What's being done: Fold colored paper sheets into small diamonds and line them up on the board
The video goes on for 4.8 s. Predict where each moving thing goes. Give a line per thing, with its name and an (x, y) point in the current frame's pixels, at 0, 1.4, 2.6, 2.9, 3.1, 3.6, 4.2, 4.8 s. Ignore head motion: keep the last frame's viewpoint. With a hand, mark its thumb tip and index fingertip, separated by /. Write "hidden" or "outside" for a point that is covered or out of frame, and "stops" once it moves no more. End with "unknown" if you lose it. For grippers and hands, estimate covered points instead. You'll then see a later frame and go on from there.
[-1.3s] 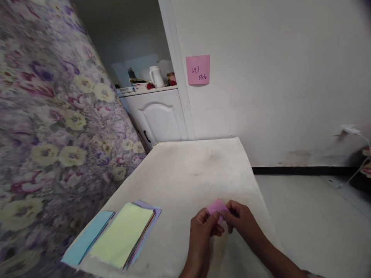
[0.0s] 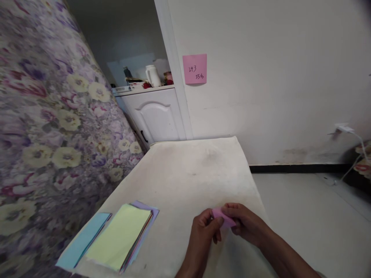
pink folded paper: (224, 219) (215, 210) (213, 211) (213, 212) (214, 212) (216, 210) (217, 211) (217, 213)
left hand: (222, 217)/(223, 222) (215, 211)/(218, 213) (215, 211)/(216, 214) (217, 212)/(218, 216) (217, 212)/(218, 217) (215, 215)/(220, 213) (214, 212)/(216, 205) (216, 212)/(213, 213)
right hand: (223, 208)/(230, 216) (217, 213)/(219, 215) (222, 212)/(221, 207) (222, 212)/(221, 213) (220, 212)/(221, 214) (218, 213)/(215, 218) (217, 214)/(219, 220) (218, 213)/(217, 207)

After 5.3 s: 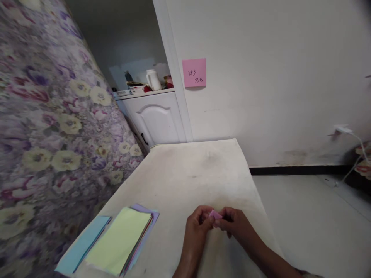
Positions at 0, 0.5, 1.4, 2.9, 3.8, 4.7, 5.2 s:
left hand: (215, 216)/(215, 213) (215, 215)/(216, 223) (216, 214)/(218, 217) (220, 217)/(222, 225) (215, 215)/(221, 226) (209, 210)/(213, 222) (215, 214)/(218, 226)
right hand: (215, 222)/(219, 225) (216, 227)/(221, 229) (215, 222)/(219, 225) (220, 215)/(222, 218) (222, 217)/(224, 223) (216, 223)/(212, 233) (216, 219)/(218, 218)

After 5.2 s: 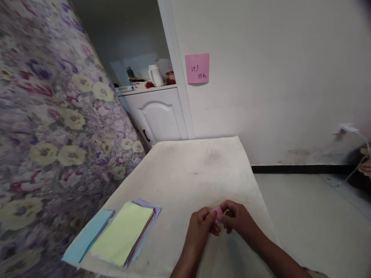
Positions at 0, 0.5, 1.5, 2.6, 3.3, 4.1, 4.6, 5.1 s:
left hand: (217, 209)/(219, 221) (221, 215)/(219, 222) (223, 216)/(221, 220) (222, 215)/(218, 213) (217, 209)/(220, 213) (215, 208)/(213, 205) (218, 211)/(217, 212) (220, 211)/(219, 211)

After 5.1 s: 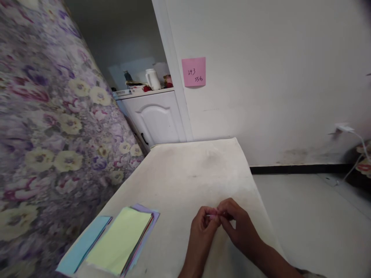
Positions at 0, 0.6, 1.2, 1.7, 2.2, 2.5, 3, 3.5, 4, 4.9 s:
left hand: (219, 215)/(218, 215) (214, 212)/(216, 215) (214, 217)/(214, 209) (212, 220)/(213, 210) (216, 221)/(220, 216) (213, 219)/(219, 216) (210, 215)/(212, 220) (204, 214)/(207, 218) (203, 225)/(206, 227) (213, 215)/(215, 221)
right hand: (222, 218)/(220, 220) (224, 214)/(222, 214) (231, 212)/(225, 215) (226, 216)/(225, 220) (222, 220)/(218, 225) (219, 217)/(217, 223) (216, 216)/(216, 220) (215, 216)/(216, 221) (217, 217)/(216, 222) (221, 212)/(219, 213)

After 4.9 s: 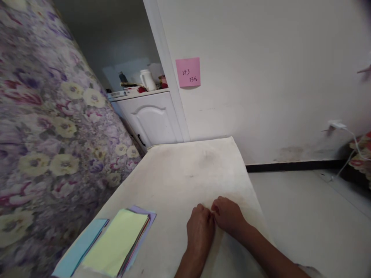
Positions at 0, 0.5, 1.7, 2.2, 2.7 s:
pink folded paper: (213, 212) (212, 214) (210, 220) (210, 217) (212, 216)
left hand: (209, 215)/(211, 220) (210, 216)/(212, 222) (202, 220)/(207, 223) (201, 217)/(206, 222) (209, 213)/(210, 216)
right hand: (217, 211)/(215, 212) (217, 209)/(214, 211) (211, 215)/(213, 220) (213, 214)/(212, 213) (234, 196)/(230, 197)

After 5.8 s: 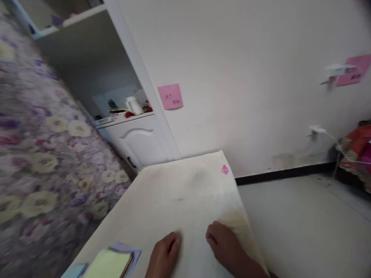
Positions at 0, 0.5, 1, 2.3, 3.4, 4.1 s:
pale yellow paper sheet: (107, 266) (107, 266) outside (185, 275) (192, 248) (203, 246)
left hand: (179, 239)/(178, 251) outside/(137, 275) outside outside (169, 251)/(172, 240) (185, 240)/(179, 227)
right hand: (213, 238)/(210, 242) (211, 253)/(212, 259) (209, 258)/(213, 260) (188, 261)/(183, 269) (196, 245)/(192, 236) (195, 244)/(193, 240)

